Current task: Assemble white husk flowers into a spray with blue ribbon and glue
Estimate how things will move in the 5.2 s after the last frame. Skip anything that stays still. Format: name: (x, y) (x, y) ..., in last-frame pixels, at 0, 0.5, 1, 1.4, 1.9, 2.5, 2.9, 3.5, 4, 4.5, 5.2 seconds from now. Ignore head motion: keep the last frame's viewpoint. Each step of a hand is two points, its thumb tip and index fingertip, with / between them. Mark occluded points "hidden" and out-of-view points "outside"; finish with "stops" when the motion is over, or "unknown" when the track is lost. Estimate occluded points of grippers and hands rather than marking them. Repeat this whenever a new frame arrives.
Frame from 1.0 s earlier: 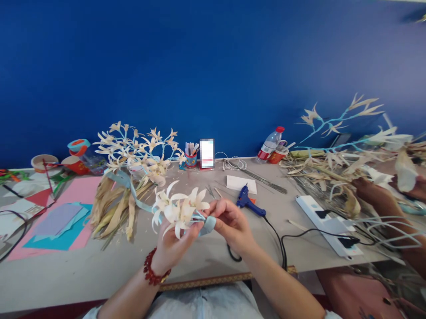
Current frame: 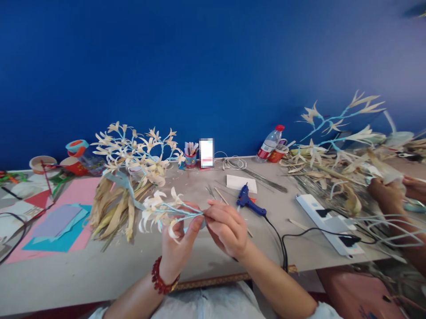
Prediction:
white husk flower spray with blue stems: (172, 213) (168, 217) (169, 217) (168, 219) (167, 216) (169, 215) (174, 214) (179, 203) (183, 194) (185, 191) (183, 195)
light blue ribbon: (198, 225) (199, 232) (201, 227) (199, 235) (198, 232) (201, 230) (213, 229) (216, 233) (215, 227) (208, 227) (215, 228)
left hand: (198, 216)/(199, 212) (198, 217)/(199, 218) (200, 218)/(202, 216) (200, 218)/(202, 215) (199, 215)/(200, 212) (199, 214)/(201, 212) (201, 219)/(204, 220) (204, 224)/(205, 231) (203, 217)/(204, 216) (201, 213)/(202, 215) (199, 220)/(201, 220)
right hand: (207, 221)/(205, 229) (210, 221)/(208, 233) (210, 226)/(205, 233) (214, 235)/(206, 241) (210, 231)/(204, 236) (209, 230)/(205, 230) (219, 224)/(215, 225) (213, 225)/(217, 223) (213, 222)/(219, 222) (214, 223)/(211, 225) (207, 228)/(215, 223)

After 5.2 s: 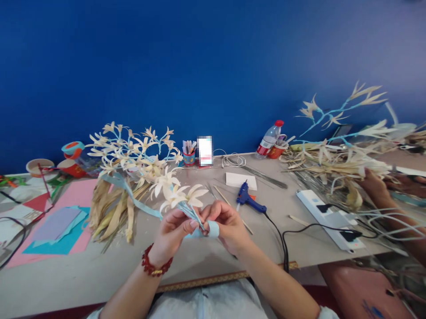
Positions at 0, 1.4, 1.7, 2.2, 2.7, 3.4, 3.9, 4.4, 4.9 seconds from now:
white husk flower spray with blue stems: (180, 195) (179, 197) (175, 195) (169, 201) (167, 199) (168, 203) (170, 207) (168, 211) (163, 211)
light blue ribbon: (212, 229) (210, 226) (202, 225) (200, 227) (197, 231) (201, 230) (205, 229) (206, 230) (200, 228)
left hand: (196, 220)/(199, 220) (197, 218)/(201, 222) (198, 215)/(198, 210) (195, 215)/(199, 216) (194, 218)/(197, 217) (195, 219)/(200, 219) (197, 224)/(201, 227) (196, 223)/(200, 221) (196, 217)/(199, 216)
right hand: (205, 229)/(213, 223) (208, 224)/(212, 221) (205, 219)/(209, 223) (207, 226)/(203, 227) (207, 228)/(200, 229) (208, 228)/(204, 232) (209, 226)/(211, 228) (209, 228)/(212, 227) (208, 226)/(204, 227)

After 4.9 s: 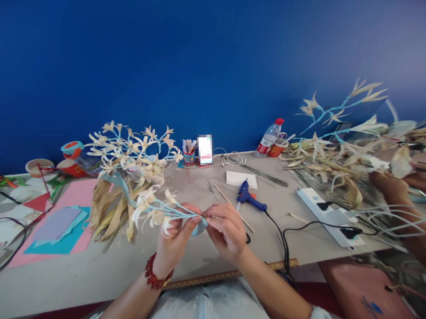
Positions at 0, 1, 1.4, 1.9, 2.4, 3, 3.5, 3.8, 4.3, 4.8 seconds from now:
white husk flower spray with blue stems: (164, 210) (158, 207) (156, 211) (154, 216) (155, 227) (156, 239) (156, 244) (156, 239) (161, 235) (152, 228)
light blue ribbon: (200, 226) (194, 213) (194, 213) (194, 216) (196, 225) (195, 234) (194, 239) (193, 235) (195, 229) (190, 230)
left hand: (197, 216)/(199, 214) (191, 208)/(191, 206) (190, 209)/(190, 208) (189, 214)/(190, 211) (192, 222)/(196, 223) (191, 230)/(196, 230) (189, 235)/(194, 233) (187, 231)/(192, 228) (189, 227)/(192, 223) (185, 227)/(189, 226)
right hand: (209, 224)/(204, 226) (230, 231)/(224, 225) (216, 231)/(215, 220) (208, 236)/(206, 229) (215, 231)/(212, 223) (208, 224)/(207, 225) (202, 232)/(200, 238) (201, 228)/(199, 234) (200, 221)/(199, 226) (218, 194)/(218, 200)

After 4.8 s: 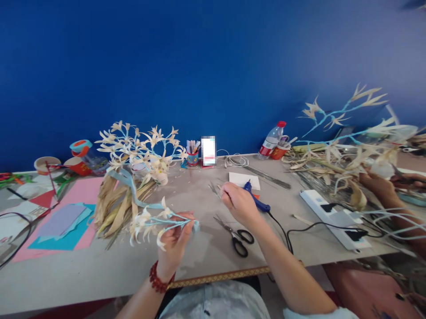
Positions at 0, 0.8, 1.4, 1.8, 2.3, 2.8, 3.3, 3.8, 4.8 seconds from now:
white husk flower spray with blue stems: (158, 222) (162, 216) (159, 211) (154, 211) (159, 220) (163, 222) (162, 228) (158, 213) (162, 220)
light blue ribbon: (196, 226) (196, 227) (194, 226) (191, 222) (198, 218) (202, 237) (207, 239) (200, 238) (201, 227)
thin stem wire: hidden hidden (223, 190) (235, 189) (205, 212) (212, 212) (212, 210) (205, 207) (213, 214)
left hand: (190, 223)/(194, 222) (190, 220)/(192, 218) (187, 215)/(189, 214) (186, 214)/(186, 211) (193, 213)/(194, 211) (196, 215)/(197, 213) (195, 217)/(197, 217) (189, 210)/(189, 208) (194, 216)/(195, 214)
right hand: (223, 192)/(223, 198) (220, 197)/(219, 187) (225, 190)/(223, 191) (239, 194)/(234, 195) (196, 227)/(196, 223) (204, 230)/(204, 238) (208, 229)/(209, 242) (209, 229)/(206, 229) (209, 233)/(203, 230)

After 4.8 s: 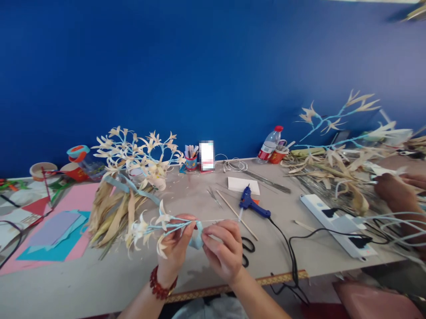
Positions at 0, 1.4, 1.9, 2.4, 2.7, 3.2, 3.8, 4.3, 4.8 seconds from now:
white husk flower spray with blue stems: (157, 228) (152, 219) stops
light blue ribbon: (198, 236) (191, 232) stops
blue hot glue gun: (250, 203) (248, 200) (256, 186) (236, 234) (218, 238) stops
thin stem wire: (210, 222) (203, 216) (200, 216) stops
left hand: (190, 223)/(192, 221) (185, 219)/(185, 214) stops
right hand: (206, 242)/(199, 239) (253, 207)/(253, 197) (261, 194)/(258, 191) (235, 243)/(228, 238) (218, 248)/(213, 247) (217, 246)/(216, 248) (219, 247)/(218, 248) (218, 247)/(219, 250) (218, 249)/(218, 251)

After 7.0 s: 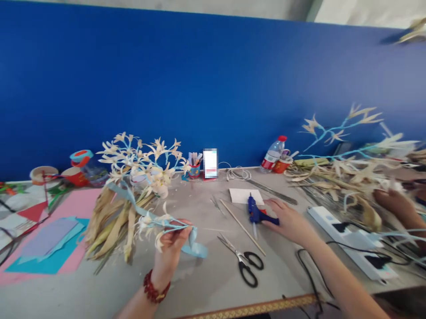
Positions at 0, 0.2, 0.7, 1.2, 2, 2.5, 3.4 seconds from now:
white husk flower spray with blue stems: (160, 225) (158, 224) (161, 225) (161, 231) (167, 237) (166, 241) (166, 236)
light blue ribbon: (194, 246) (194, 245) (190, 244) (195, 248) (213, 245) (212, 254) (212, 254)
left hand: (187, 227)/(188, 224) (189, 226)/(189, 224) (190, 228)/(191, 225) (191, 232)/(193, 230) (201, 246)/(204, 248) (203, 255)/(205, 261) (202, 253)/(206, 257)
right hand: (262, 218)/(261, 206) (243, 242)/(241, 241) (196, 240)/(192, 242) (205, 248)/(200, 252) (216, 240)/(218, 239) (211, 246)/(211, 244) (208, 244)/(208, 247)

